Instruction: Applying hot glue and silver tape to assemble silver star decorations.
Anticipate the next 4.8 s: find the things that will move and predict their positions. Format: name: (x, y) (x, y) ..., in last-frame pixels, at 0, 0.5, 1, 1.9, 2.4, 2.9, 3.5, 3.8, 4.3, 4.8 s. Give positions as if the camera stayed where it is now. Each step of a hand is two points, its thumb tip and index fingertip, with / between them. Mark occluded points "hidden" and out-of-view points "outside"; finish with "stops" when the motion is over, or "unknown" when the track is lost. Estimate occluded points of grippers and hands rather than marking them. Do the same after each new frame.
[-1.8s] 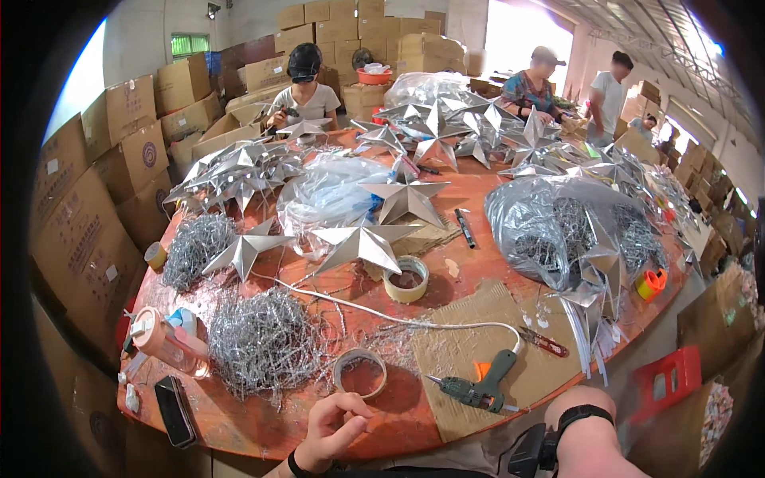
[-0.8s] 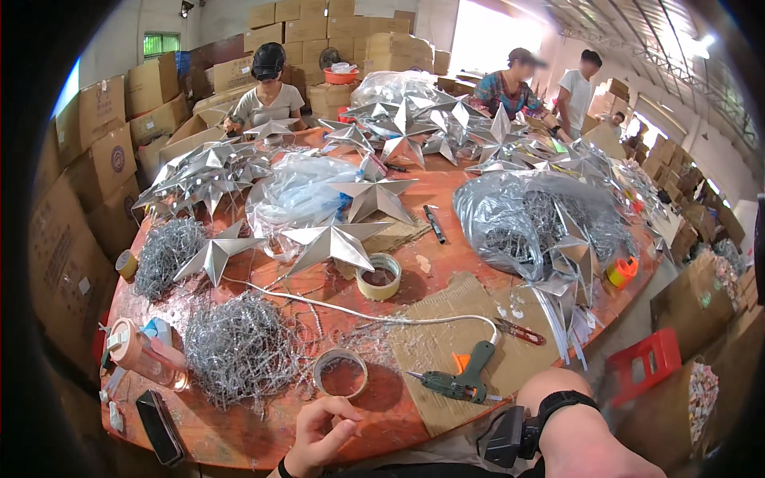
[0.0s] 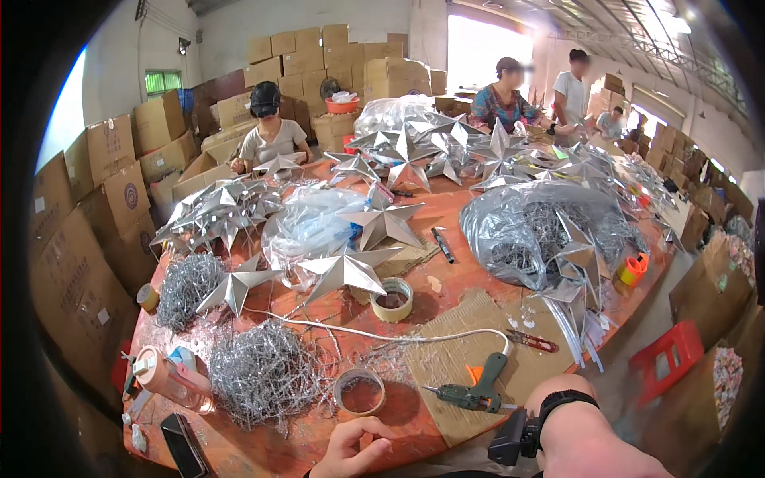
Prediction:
left hand: (385, 441)/(388, 437) (383, 441)/(385, 438) (381, 442)/(387, 437) (393, 446)/(398, 438) (394, 450)/(399, 446) (396, 452)/(401, 447) (397, 452)/(402, 447) (398, 452)/(403, 447) (399, 453)/(403, 450) (377, 443)/(377, 445)

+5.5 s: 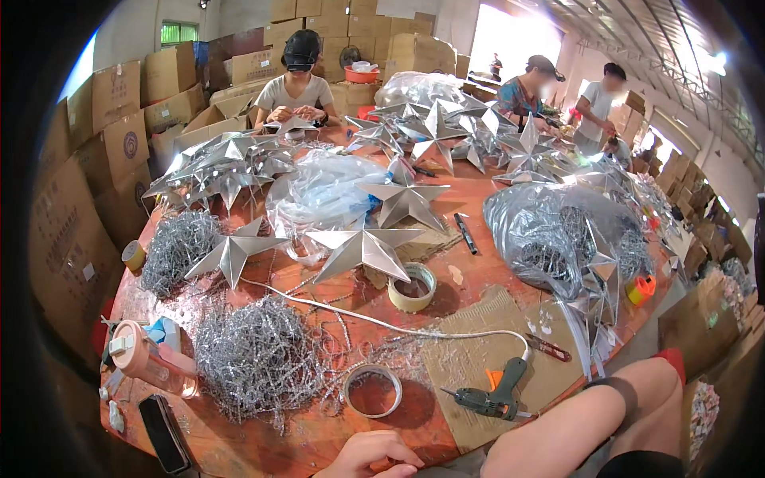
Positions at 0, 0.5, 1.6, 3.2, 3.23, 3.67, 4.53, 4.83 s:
left hand: (414, 469)/(413, 466) (415, 468)/(415, 464) (419, 468)/(422, 464) (427, 471)/(429, 467) (428, 471)/(430, 467) (431, 469)/(434, 465) (430, 464)/(433, 459) (425, 466)/(427, 459)
right hand: outside outside outside (464, 469)/(490, 453) (464, 469)/(489, 453) (462, 467)/(489, 453) (462, 463)/(482, 448) (467, 457)/(474, 450)

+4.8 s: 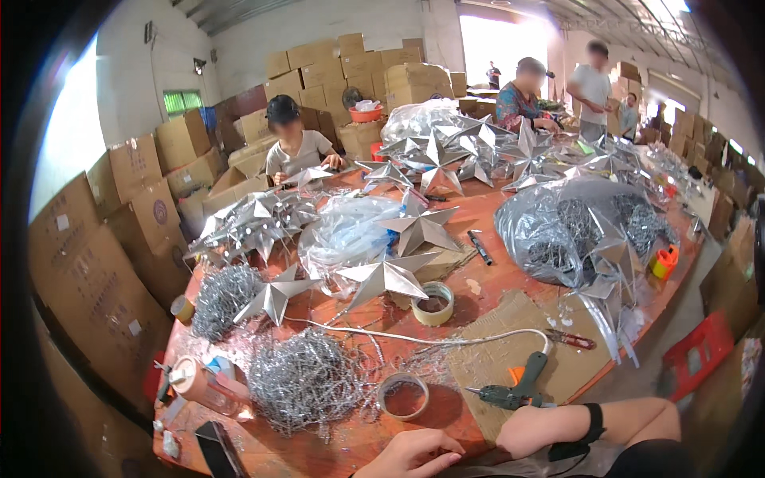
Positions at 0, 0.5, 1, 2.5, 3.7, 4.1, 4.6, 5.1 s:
dark green hot glue gun: (520, 393) (520, 393) (520, 393) (520, 393) (515, 396) (515, 394) (530, 388) (514, 367)
left hand: (458, 459)/(461, 453) (454, 461)/(458, 457) (455, 458)/(459, 453) (466, 468)/(469, 461) (462, 465)/(467, 459) (450, 464)/(456, 460) (364, 463)/(364, 459) (355, 421)/(351, 411)
right hand: (509, 455)/(517, 449) (495, 457)/(517, 450) (480, 462)/(510, 453) (482, 462)/(516, 448) (528, 397)/(524, 372) (546, 382)/(518, 370) (535, 388)/(521, 374) (499, 403)/(509, 354)

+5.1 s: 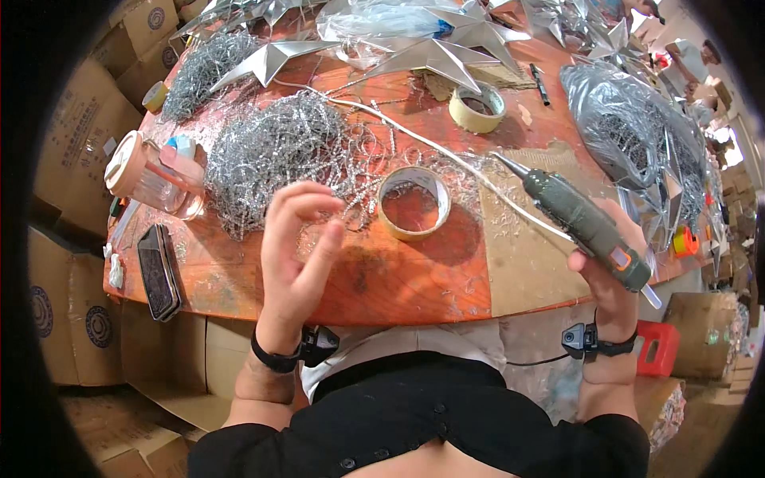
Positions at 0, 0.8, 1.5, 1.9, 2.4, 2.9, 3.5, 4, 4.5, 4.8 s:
dark green hot glue gun: (585, 225) (542, 217) (520, 234) (521, 234) (520, 232) (518, 232) (525, 232) stops
large silver star: (430, 54) (430, 54) (432, 61) (451, 12) (418, 177) (420, 176) (422, 173) (425, 167) stops
left hand: (338, 223)/(335, 206) (345, 267)/(350, 246) (412, 92)/(400, 57) (385, 65)/(383, 18) (346, 263)/(337, 199) (373, 237)/(353, 185) (330, 215)/(327, 175) unknown
right hand: (558, 264)/(577, 205) (551, 228)/(560, 210) (547, 244)/(546, 232) stops

